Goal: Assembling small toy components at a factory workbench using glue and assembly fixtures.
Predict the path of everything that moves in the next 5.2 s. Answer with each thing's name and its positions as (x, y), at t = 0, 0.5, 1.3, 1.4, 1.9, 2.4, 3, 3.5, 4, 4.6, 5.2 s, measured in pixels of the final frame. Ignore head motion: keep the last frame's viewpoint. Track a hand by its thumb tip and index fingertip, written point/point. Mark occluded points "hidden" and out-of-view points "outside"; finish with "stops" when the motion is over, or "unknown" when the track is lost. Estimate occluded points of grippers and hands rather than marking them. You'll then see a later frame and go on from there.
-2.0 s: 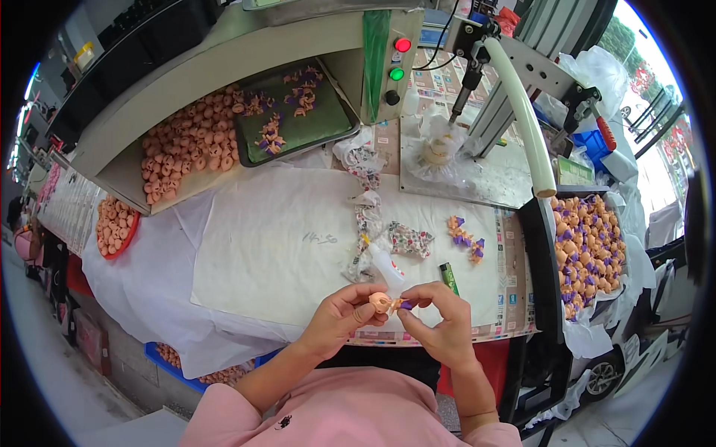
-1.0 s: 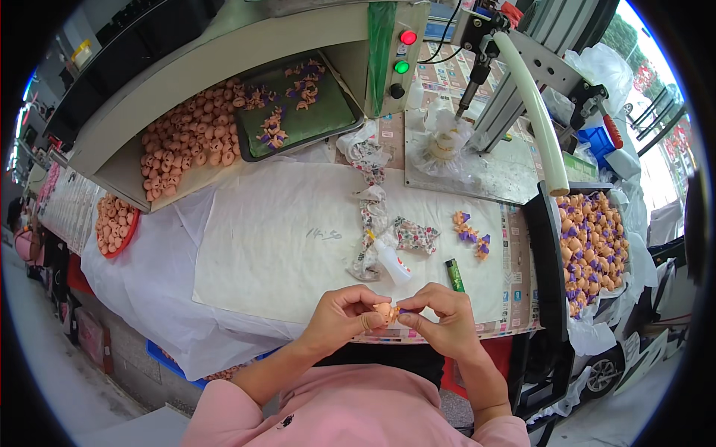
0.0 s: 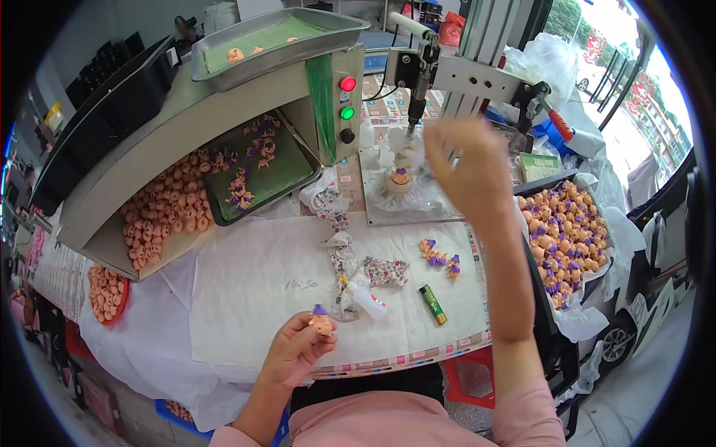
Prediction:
white glue bottle with yellow tip: (368, 301) (368, 301) (368, 301) (368, 301) (368, 301) (368, 301) (368, 301) (368, 301) (368, 301) (368, 301) (391, 298)
long white press lever: (409, 25) (409, 25) (409, 25) (409, 25) (409, 25) (506, 58) (468, 129) stops
peach and purple toy figure: (401, 177) (450, 190) hidden hidden hidden hidden hidden hidden hidden hidden hidden
peach toy head: (321, 325) (328, 312) (397, 181) (407, 175) (412, 179) (395, 172) hidden hidden hidden hidden hidden
purple and peach toy body: (320, 312) (323, 301) (394, 172) (395, 172) (406, 173) hidden hidden hidden hidden hidden hidden
handful of peach toy heads: hidden hidden hidden hidden hidden hidden hidden hidden (175, 212) (187, 235) (303, 311)
left hand: (313, 326)/(319, 317) (320, 319)/(326, 299) (404, 183)/(399, 182) (410, 176)/(400, 171) (414, 180)/(404, 174) (400, 179)/(389, 165) (202, 201)/(182, 175) (195, 213)/(182, 188) (187, 206)/(179, 198) (170, 218)/(178, 215) (295, 283)/(310, 272)
right hand: (430, 144)/(429, 138) (455, 210)/(446, 197) (538, 258)/(538, 248) (513, 265)/(513, 253) (458, 88)/(469, 58) outside (470, 263)/(473, 235) (428, 289)/(426, 259) (428, 302)/(422, 274) (405, 306)/(402, 286) (376, 307)/(383, 286)

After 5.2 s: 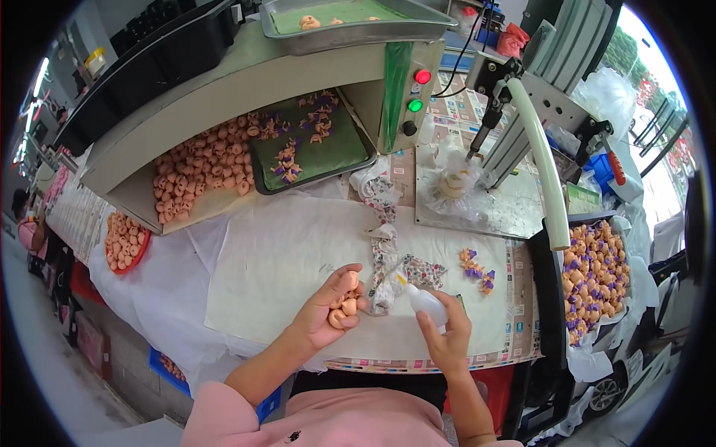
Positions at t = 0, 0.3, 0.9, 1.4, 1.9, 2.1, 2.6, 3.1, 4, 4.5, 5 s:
white glue bottle with yellow tip: (426, 305) (442, 323) (431, 329) (434, 333) (434, 335) (437, 334) (410, 300) (398, 304) stops
handful of peach toy heads: (345, 306) (359, 317) (364, 323) (364, 319) (366, 320) (367, 320) (365, 331) (377, 331) (375, 319) (375, 323) (368, 319)
peach toy head: (350, 279) (369, 291) (381, 299) (382, 300) (385, 301) (386, 302) (380, 305) (396, 307) (401, 317) (399, 305) (386, 295)
purple and peach toy body: hidden hidden hidden hidden hidden hidden (477, 257) (458, 276) (412, 315) (408, 294) (387, 282)
left hand: (343, 277)/(359, 267) (363, 291)/(378, 283) (372, 302)/(383, 291) (376, 310)/(382, 291) (380, 315)/(384, 293) (380, 316)/(384, 294) (371, 314)/(380, 297) (387, 315)/(395, 296) (398, 321)/(401, 310) (394, 309)/(397, 302) (374, 301)/(383, 284)
right hand: (418, 314)/(430, 295) (420, 329)/(442, 308) (407, 337)/(433, 315) (414, 338)/(438, 319) (417, 339)/(439, 320) (419, 337)/(442, 320) (416, 307)/(428, 296) (467, 261)/(467, 250) (419, 322)/(418, 309) (483, 233)/(482, 212) (536, 100)/(538, 90)

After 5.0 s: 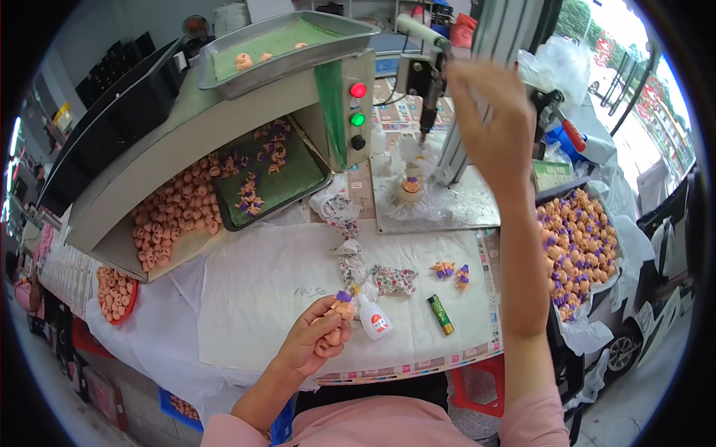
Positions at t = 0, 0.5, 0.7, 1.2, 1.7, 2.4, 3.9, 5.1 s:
white glue bottle with yellow tip: (374, 318) (374, 318) (374, 318) (374, 318) (374, 318) (374, 318) (406, 347) (409, 349)
long white press lever: (418, 29) (418, 29) (418, 29) (418, 29) (418, 29) (499, 131) (477, 149) (477, 149)
handful of peach toy heads: (331, 334) (303, 335) (289, 326) (359, 238) (358, 236) (357, 233) (317, 364) (321, 365)
peach toy head: (345, 310) (214, 348) (198, 337) (368, 211) (411, 194) hidden hidden hidden
purple and peach toy body: (343, 297) (287, 297) (267, 291) (368, 200) (408, 184) hidden hidden hidden
left hand: (334, 317)/(341, 300) (302, 306)/(317, 294) (291, 297)/(304, 288) (381, 209)/(384, 210) (410, 195)/(407, 185) (360, 209)/(365, 214) (320, 342)/(335, 328) (333, 344)/(341, 327)
right hand: (449, 89)/(450, 78) (415, 202)/(406, 184) (511, 220)/(518, 203) (561, 258)/(568, 246) (496, 272)/(499, 251) (457, 126)/(461, 127) (363, 367)/(383, 348) (373, 363)/(390, 348)

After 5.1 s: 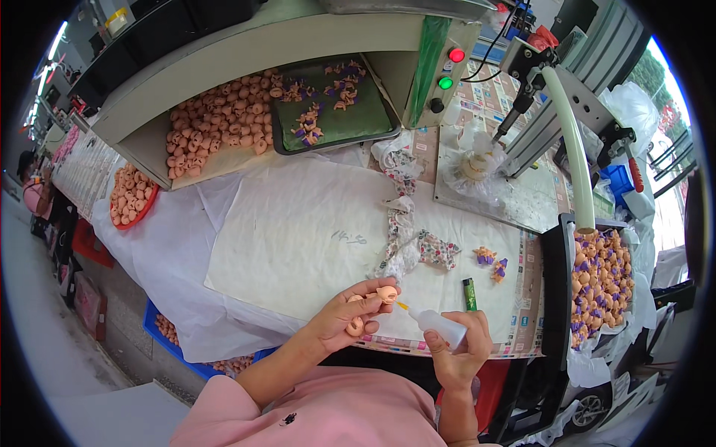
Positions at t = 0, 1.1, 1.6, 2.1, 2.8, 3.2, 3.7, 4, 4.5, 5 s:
white glue bottle with yellow tip: (440, 326) (415, 286) (421, 277) stops
handful of peach toy heads: (358, 320) (366, 324) (378, 335) (383, 331) (383, 321) (398, 344) (373, 320) (386, 317) (437, 249) hidden
purple and peach toy body: hidden hidden hidden hidden hidden (541, 171) (559, 193) (566, 202) hidden hidden
peach toy head: (386, 294) (385, 298) (399, 310) (413, 317) (410, 312) (424, 313) (392, 290) (402, 283) (462, 222) (507, 174)
purple and peach toy body: (484, 256) (484, 256) (459, 285) (426, 318) (418, 313) (412, 299) (369, 270) (364, 262) (414, 203) (474, 166)
left hand: (379, 299)/(390, 283) (371, 293)/(392, 290) (385, 303)/(406, 301) (404, 314)/(416, 309) (405, 309)/(412, 309) (411, 307)/(423, 320) (382, 282)/(396, 282) (392, 278)/(406, 276) (462, 219)/(464, 219) (515, 175)/(505, 169)
right hand: (424, 329)/(447, 317) (427, 294)/(444, 282) (497, 263)/(501, 255) (432, 325)/(434, 309) (426, 319)/(428, 305) (591, 73)/(597, 44) (511, 185)/(506, 176) (542, 211)/(539, 195) (625, 285)/(625, 279) (575, 271)/(575, 261)

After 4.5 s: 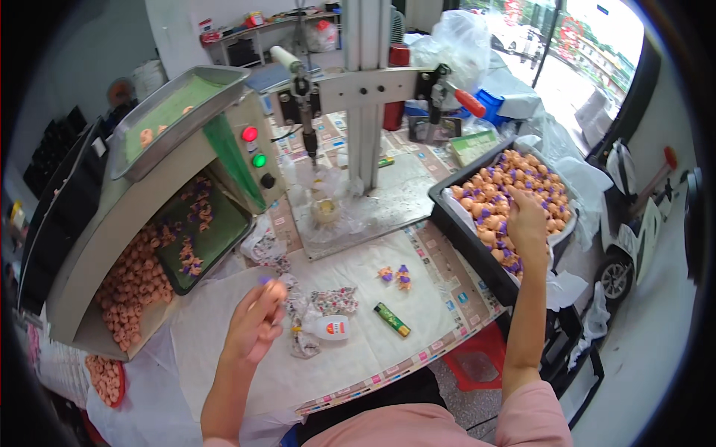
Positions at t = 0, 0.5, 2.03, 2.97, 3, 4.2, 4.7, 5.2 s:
white glue bottle with yellow tip: (329, 327) (329, 327) (318, 327) (347, 346) (347, 347) (353, 356) stops
handful of peach toy heads: (266, 324) hidden (246, 351) (253, 381) (253, 381) (261, 377) stops
peach toy head: (275, 291) (315, 206) hidden hidden hidden hidden hidden hidden
purple and peach toy body: (266, 280) (306, 205) hidden hidden hidden hidden hidden hidden
peach toy head: hidden hidden (245, 324) (260, 356) (260, 356) (269, 356) stops
left hand: (270, 290)/(278, 285) (322, 203)/(314, 203) (227, 322)/(245, 315) (256, 362)/(255, 349) (256, 361)/(255, 348) (268, 364)/(264, 348) stops
right hand: (514, 201)/(510, 195) (402, 261)/(399, 251) (311, 347)/(304, 323) (285, 375)/(296, 353) (285, 375)/(296, 353) (294, 377)/(301, 359) (293, 377)/(305, 358) (300, 373)/(312, 356)

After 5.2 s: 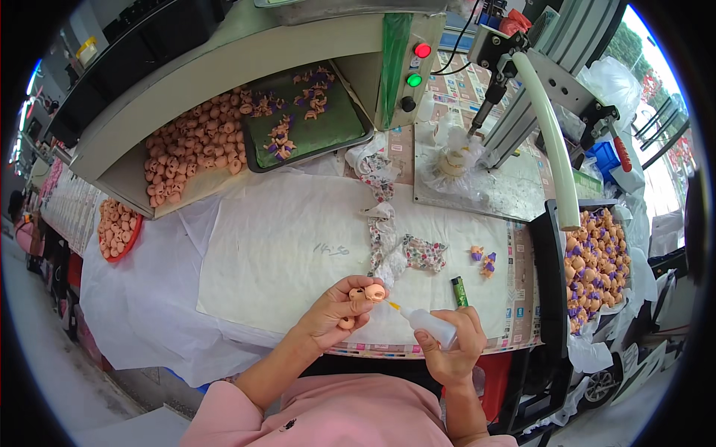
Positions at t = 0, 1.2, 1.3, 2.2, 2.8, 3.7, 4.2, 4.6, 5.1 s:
white glue bottle with yellow tip: (431, 326) (397, 293) stops
handful of peach toy heads: (350, 312) (378, 341) (376, 342) (383, 324) (385, 339) (342, 326) hidden hidden hidden
peach toy head: (375, 292) (405, 314) (405, 315) (410, 324) (409, 317) (361, 290) (469, 201) (483, 172) (487, 179)
purple and peach toy body: (477, 254) (479, 258) (475, 260) (414, 321) (394, 298) (321, 264) (431, 178) (451, 160) (458, 162)
left hand: (368, 303)/(370, 282) (389, 312)/(405, 300) (392, 313)/(407, 300) (407, 327)/(411, 315) (398, 321)/(410, 303) (353, 290)/(364, 276) (474, 203)/(468, 203) (488, 176)/(479, 167) (491, 183)/(483, 173)
right hand: (414, 330)/(436, 317) (492, 264)/(500, 252) (486, 269)/(494, 255) (432, 330)/(422, 324) (585, 22)/(578, 1) (591, 235)/(591, 225) (599, 277)/(600, 267) (572, 288)/(574, 278) (570, 64)/(588, 50)

